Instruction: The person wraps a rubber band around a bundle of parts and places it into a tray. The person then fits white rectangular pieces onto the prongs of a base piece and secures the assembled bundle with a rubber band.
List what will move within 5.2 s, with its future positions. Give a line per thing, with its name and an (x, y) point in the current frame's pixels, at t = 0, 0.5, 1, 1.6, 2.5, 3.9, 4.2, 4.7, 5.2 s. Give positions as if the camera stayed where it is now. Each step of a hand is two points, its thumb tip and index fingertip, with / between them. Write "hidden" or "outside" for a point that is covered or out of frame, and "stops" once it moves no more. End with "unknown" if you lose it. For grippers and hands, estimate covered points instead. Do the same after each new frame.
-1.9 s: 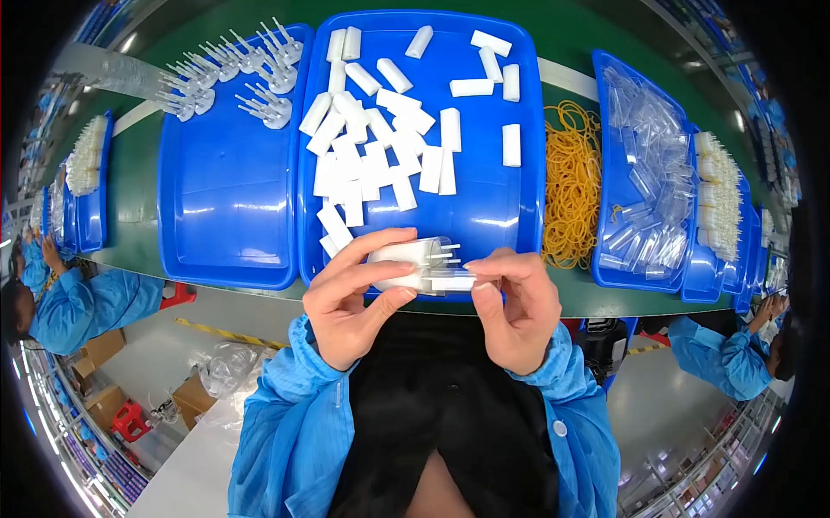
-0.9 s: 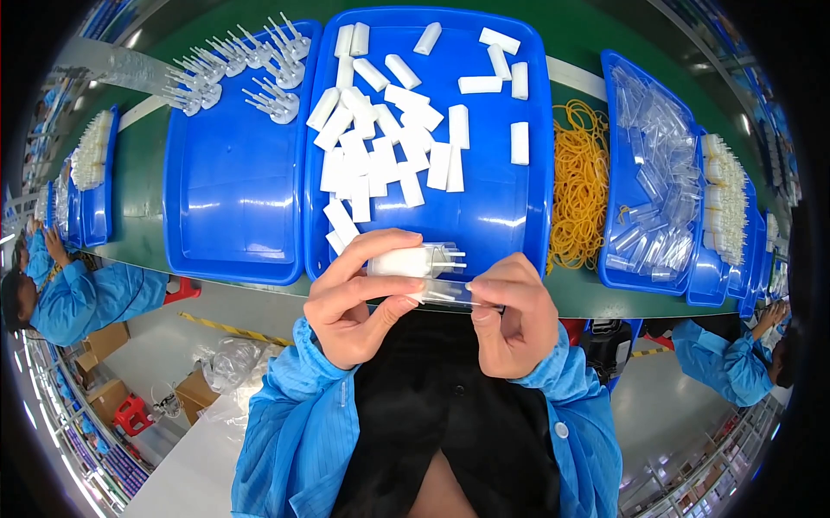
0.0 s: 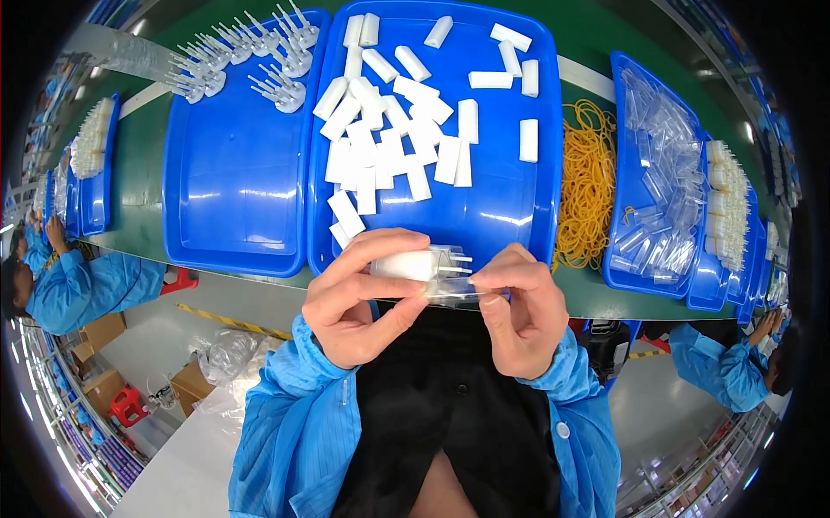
bundle of white pieces on a pronged base: (415, 271) (435, 267) (442, 263) (452, 277) (456, 284) (455, 278) (455, 280) (458, 299) (461, 304)
clear plastic sleeve: (453, 290) (464, 280) (460, 274) hidden hidden hidden hidden hidden hidden
left hand: (425, 301)/(420, 286) (406, 293)/(408, 244) (412, 295)/(411, 243) (422, 307)/(425, 254) (427, 317)/(434, 260) (426, 305)/(432, 248) (424, 307)/(432, 250) (411, 312)/(432, 263) (422, 332)/(437, 280)
right hand: (473, 299)/(478, 281) (492, 284)/(497, 268) (514, 267)/(515, 246) (497, 302)/(504, 281) (488, 315)/(504, 293) (492, 298)/(500, 278) (503, 297)/(507, 278) (494, 330)/(501, 307) (486, 351)/(511, 324)

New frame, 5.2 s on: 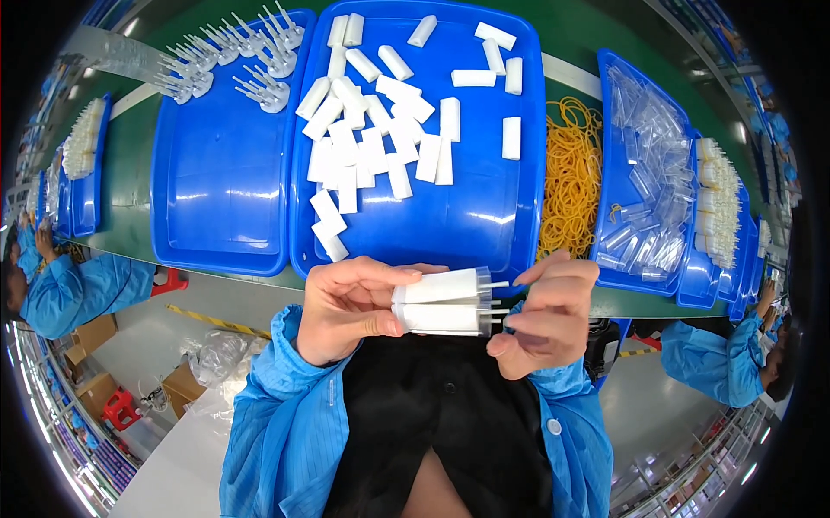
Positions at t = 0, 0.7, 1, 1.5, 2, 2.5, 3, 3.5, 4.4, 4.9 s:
bundle of white pieces on a pronged base: (441, 302) (450, 291) (454, 282) (440, 335) (417, 334) (428, 342) (434, 325) (412, 333) (403, 326) (424, 310)
yellow rubber band: hidden hidden hidden hidden hidden hidden (580, 218) (592, 213) (642, 209) (535, 268)
left hand: (402, 330)/(416, 278) (428, 325)/(419, 263) (423, 326)/(419, 265) (452, 397)/(475, 330) (425, 406)/(452, 353) (431, 411)/(454, 359) (438, 396)/(454, 338) (435, 372)/(432, 353) (426, 362)/(426, 346) (451, 352)/(442, 325)
right hand: (467, 349)/(491, 321) (474, 317)/(471, 247) (477, 301)/(474, 236) (431, 335)/(430, 296) (555, 264)/(572, 249) (559, 229)/(574, 222) (580, 221)/(590, 225) (590, 223)/(599, 216) (659, 216)/(649, 216) (529, 297)/(526, 282)

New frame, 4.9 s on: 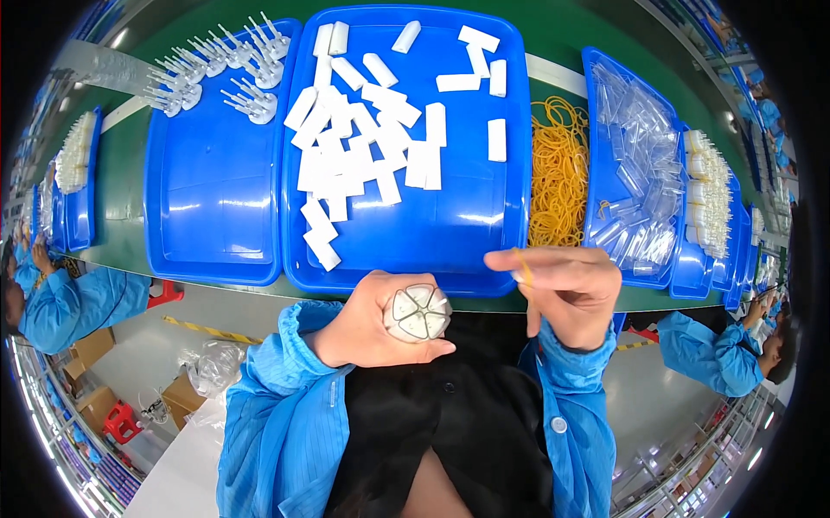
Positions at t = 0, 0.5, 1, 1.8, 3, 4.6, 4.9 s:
bundle of white pieces on a pronged base: (418, 313) (421, 302) (354, 293) (434, 308) (429, 283) (436, 300) (431, 308)
yellow rubber band: (525, 269) (397, 332) (406, 292) (428, 341) (428, 291) (436, 302) (431, 312)
left hand: (445, 354)/(435, 328) (458, 326)/(442, 212) (424, 320)/(402, 289) (450, 330)/(455, 234) (438, 344)/(433, 221) (426, 347)/(425, 253) (427, 352)/(419, 260)
right hand: (520, 298)/(516, 284) (436, 347)/(409, 269) (437, 297)/(432, 256) (430, 360)/(425, 279) (435, 323)/(468, 239) (449, 346)/(466, 257) (446, 350)/(463, 261)

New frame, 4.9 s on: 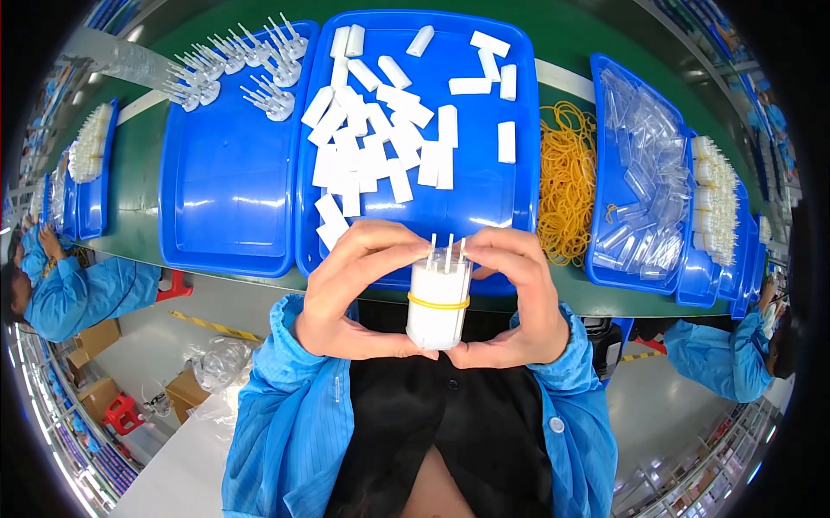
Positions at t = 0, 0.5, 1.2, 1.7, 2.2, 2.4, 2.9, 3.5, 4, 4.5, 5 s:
bundle of white pieces on a pronged base: (438, 300) (437, 309) (430, 303) (449, 337) (458, 329) (567, 299) (706, 267) (690, 244) (688, 237) stops
yellow rubber band: (438, 304) (437, 313) (429, 323) (419, 342) (428, 325) (560, 292) (706, 264) hidden hidden hidden hidden
left hand: (434, 345)/(428, 251) (429, 351)/(424, 263) (445, 377)/(465, 296) (463, 366)/(471, 321) (462, 359)/(481, 302) (465, 329)/(474, 260) (437, 246)/(435, 230) (468, 283)/(482, 262) (701, 199)/(720, 193) (696, 190)/(712, 198) (697, 218)/(714, 219)
right hand: (452, 344)/(470, 254) (455, 335)/(470, 266) (451, 327)/(456, 283) (453, 406)/(440, 291) (445, 357)/(466, 300) (548, 322)/(585, 281) (709, 264)/(719, 270) (687, 243)/(703, 252) (686, 239)/(695, 251) stops

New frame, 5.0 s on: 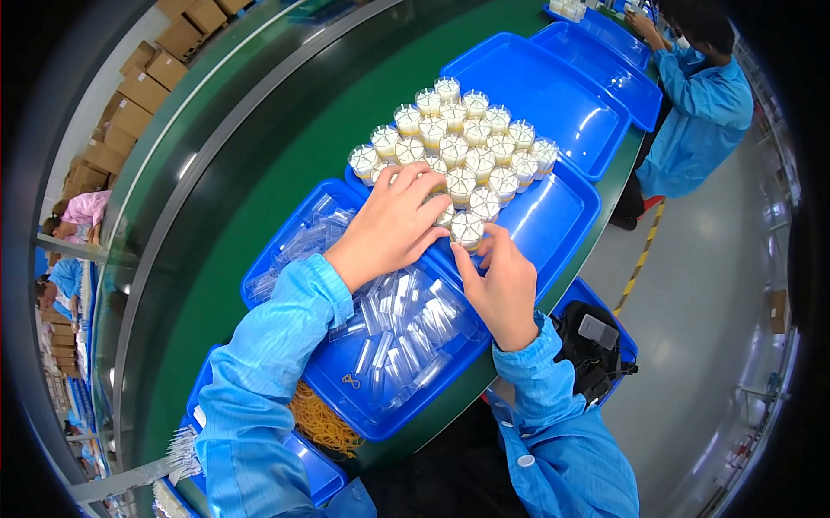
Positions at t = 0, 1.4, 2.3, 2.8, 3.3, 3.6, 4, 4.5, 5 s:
round base with prongs: (212, 464) (212, 464) (212, 464) (212, 464) (219, 460) (217, 470) outside outside (279, 511)
white rectangular piece: (256, 429) (256, 429) (256, 429) (256, 429) (256, 429) (254, 424) (264, 418) (251, 433) (314, 477)
left hand: (439, 231)/(451, 200) (343, 274)/(348, 246) unknown

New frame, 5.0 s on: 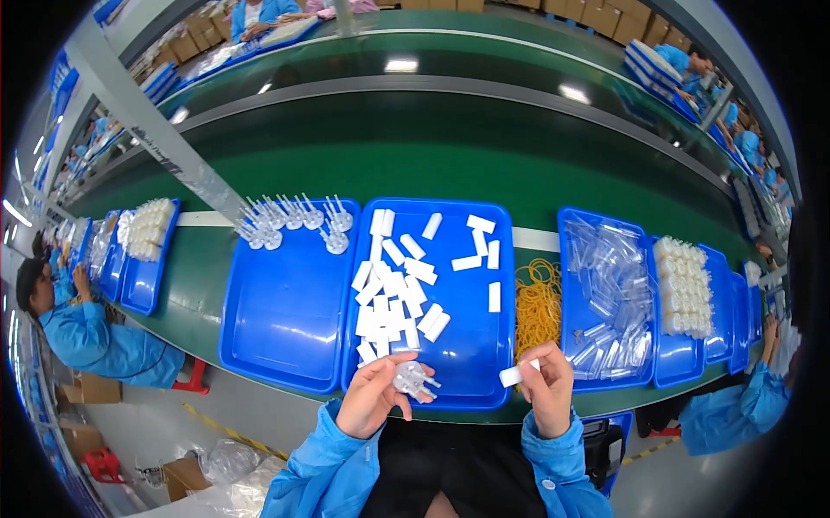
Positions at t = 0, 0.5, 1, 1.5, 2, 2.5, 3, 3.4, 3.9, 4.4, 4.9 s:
round base with prongs: (412, 379) (429, 361) (432, 367) (434, 373) (436, 374) (416, 372) (401, 373) (412, 372) (420, 384) (422, 380) (421, 376)
white rectangular piece: (517, 373) (520, 354) (493, 374) (479, 369) (459, 380) (424, 384) (408, 382) (421, 383) (431, 398) (432, 392) (429, 391)
white rectangular piece: (437, 326) (437, 326) (437, 326) (437, 326) (437, 326) (437, 326) (452, 345) (500, 358) (481, 384) (471, 379) (454, 379)
left hand: (391, 364)/(417, 355) (403, 369)/(415, 346) (413, 388)/(415, 355) (426, 400)/(419, 362) (430, 400)/(424, 365) (411, 397)/(410, 357) (392, 392)/(395, 361) (395, 385)/(398, 368) (406, 404)/(405, 374) (414, 407)/(408, 374) (417, 407)/(408, 369)
right hand: (519, 369)/(523, 361) (535, 349)/(528, 338) (506, 374)/(509, 357) (490, 366)/(492, 353) (474, 379)/(476, 368) (466, 368)/(472, 350) (456, 351)/(458, 343) (504, 356)/(495, 347) (493, 376)/(477, 373) (477, 375)/(477, 364) (465, 379)/(473, 366)

